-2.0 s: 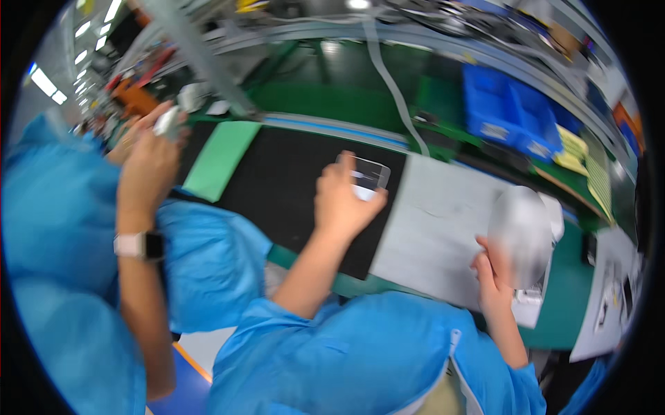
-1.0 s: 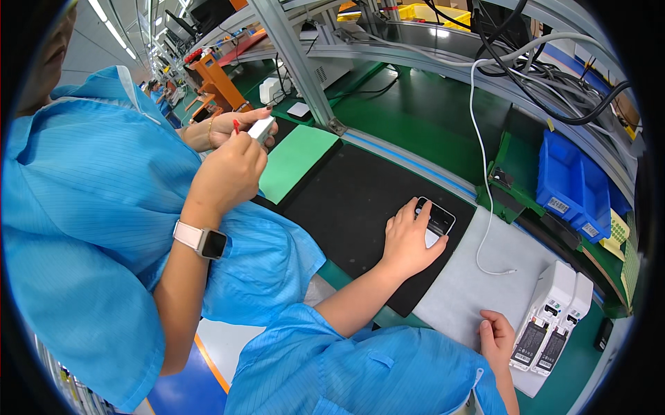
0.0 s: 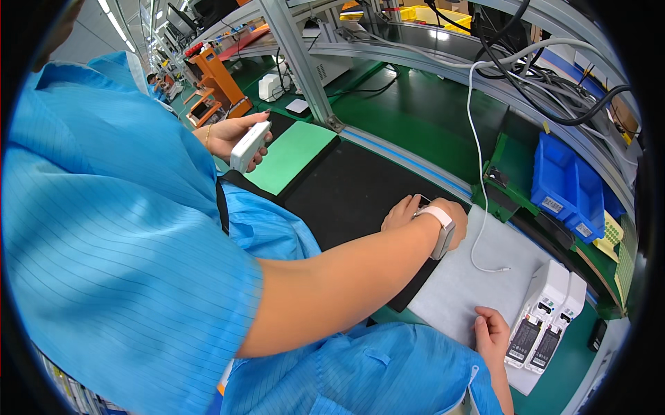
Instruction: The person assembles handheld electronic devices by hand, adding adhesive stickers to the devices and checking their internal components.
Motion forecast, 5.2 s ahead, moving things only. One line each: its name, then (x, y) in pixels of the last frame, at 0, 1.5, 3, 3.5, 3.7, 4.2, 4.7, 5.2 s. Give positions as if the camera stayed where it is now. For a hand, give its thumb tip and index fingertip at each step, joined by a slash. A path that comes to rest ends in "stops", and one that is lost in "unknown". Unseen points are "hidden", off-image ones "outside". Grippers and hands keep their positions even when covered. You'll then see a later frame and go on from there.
black rectangular battery: (545, 349) hidden (546, 344) (554, 336) (555, 335) (551, 339) (599, 348) (599, 333)
left hand: (436, 240)/(438, 238) (307, 172)/(288, 165) (499, 353)/(521, 329) (512, 358)/(537, 335) (526, 354)/(554, 328) (538, 333)/(549, 328) (523, 355)/(533, 346) (523, 355)/(532, 347)
right hand: (477, 318)/(476, 311) (472, 322)/(471, 313) (538, 365)/(542, 350) (536, 364)/(541, 349) (535, 353)/(540, 342) (546, 349)/(552, 337) (589, 365)/(598, 353) (592, 352)/(599, 336)

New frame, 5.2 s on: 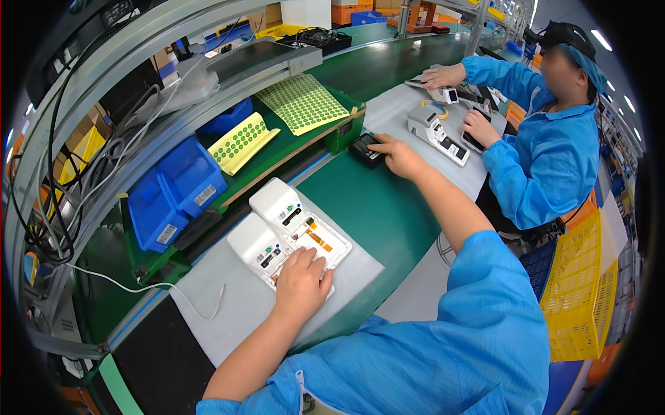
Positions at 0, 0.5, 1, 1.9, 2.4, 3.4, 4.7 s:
black rectangular battery: (307, 284) (307, 284) (297, 281) (289, 284) (292, 282) (373, 143) (373, 143)
left hand: (329, 273)/(324, 262) (346, 309)/(342, 288) (347, 328)/(353, 311) (339, 327)/(343, 319) (338, 329)/(341, 321) (340, 325)/(342, 316) (342, 272)/(330, 257)
right hand: (388, 153)/(372, 145) (314, 261)/(310, 255) (330, 300)/(333, 293) (310, 288)/(292, 275) (314, 290)/(299, 275) (356, 185)/(348, 175) (335, 222)/(333, 220)

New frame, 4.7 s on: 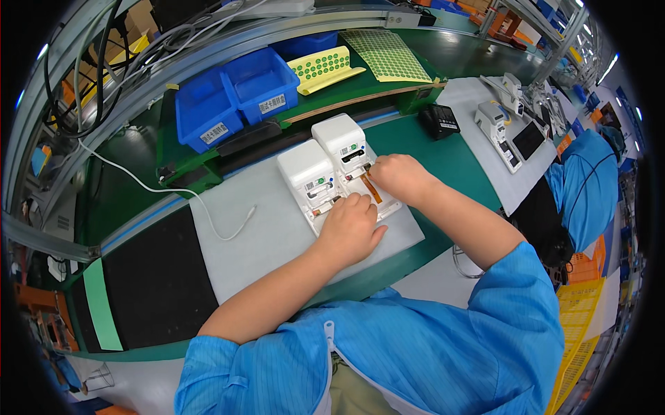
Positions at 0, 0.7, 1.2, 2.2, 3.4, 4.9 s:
small orange flex test card: hidden hidden hidden hidden (342, 204) (345, 228)
left hand: (381, 231)/(373, 212) (386, 218)/(372, 194) (386, 216)/(372, 188) (385, 218)/(373, 182) (318, 227)/(323, 228) (344, 238)/(336, 217)
right hand: (385, 180)/(384, 178) (383, 174)/(383, 170) (379, 176)/(379, 172) (375, 176)/(373, 165) (353, 211)/(352, 202) (359, 225)/(362, 222)

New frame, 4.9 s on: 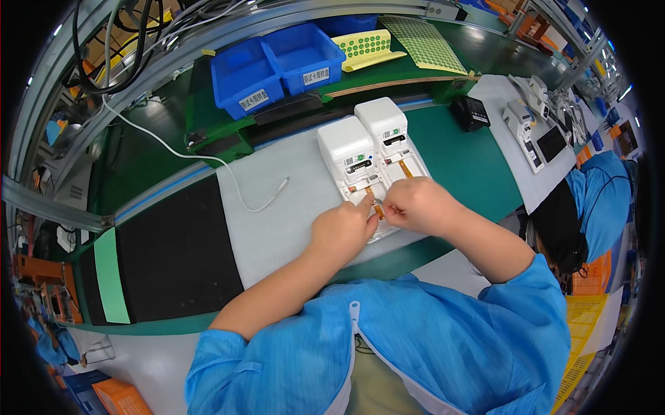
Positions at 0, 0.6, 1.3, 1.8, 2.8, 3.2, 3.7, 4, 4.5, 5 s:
small orange flex test card: (377, 209) (345, 165) hidden hidden hidden hidden hidden hidden hidden hidden
left hand: (374, 218)/(368, 197) (357, 122)/(371, 141) (358, 198)/(350, 197) (352, 199)/(348, 203) (352, 203)/(348, 201) (361, 209)/(354, 211) (350, 201)/(348, 203) (342, 203)/(340, 206) (341, 200)/(339, 202) (352, 204)/(349, 204)
right hand: (392, 206)/(395, 203) (416, 180)/(411, 172) (403, 172)/(402, 166) (406, 168)/(408, 170) (400, 172)/(393, 166) (399, 173)/(391, 163) (391, 171)/(393, 169) (386, 173)/(387, 171) (379, 174)/(379, 171) (400, 167)/(407, 166)

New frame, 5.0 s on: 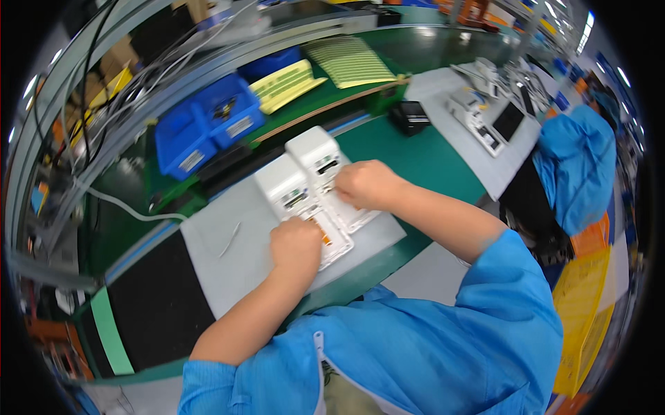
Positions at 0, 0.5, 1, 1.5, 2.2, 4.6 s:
left hand: (303, 235)/(301, 236) (292, 243)/(294, 244) (268, 238)/(273, 247) (272, 238)/(277, 246) (265, 235)/(279, 243) outside
right hand: (342, 190)/(349, 188) (344, 193)/(347, 191) (343, 195)/(341, 193) (339, 193)/(337, 192) (308, 184)/(296, 183) (388, 145)/(382, 143)

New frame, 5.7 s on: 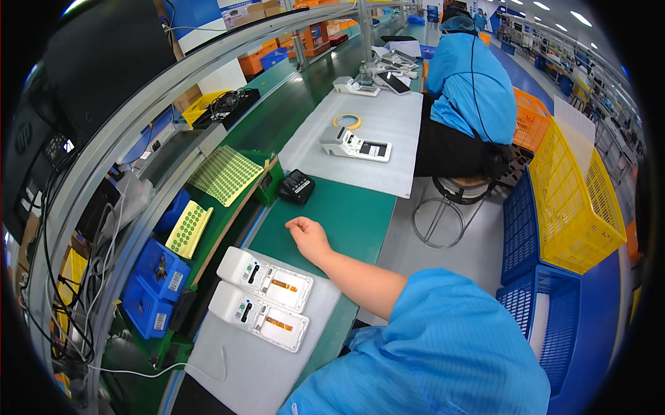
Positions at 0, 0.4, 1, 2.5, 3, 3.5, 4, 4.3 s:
white handheld payment terminal: (265, 279) (265, 279) (265, 279) (263, 274) (262, 264) (317, 207) (274, 266) (269, 279)
right hand: (291, 225)/(287, 226) (290, 225)/(285, 226) (292, 229)/(289, 230) (307, 304)/(285, 257) (302, 286)/(291, 245) (361, 243)/(346, 217) (315, 294)/(305, 263) (307, 308)/(294, 272)

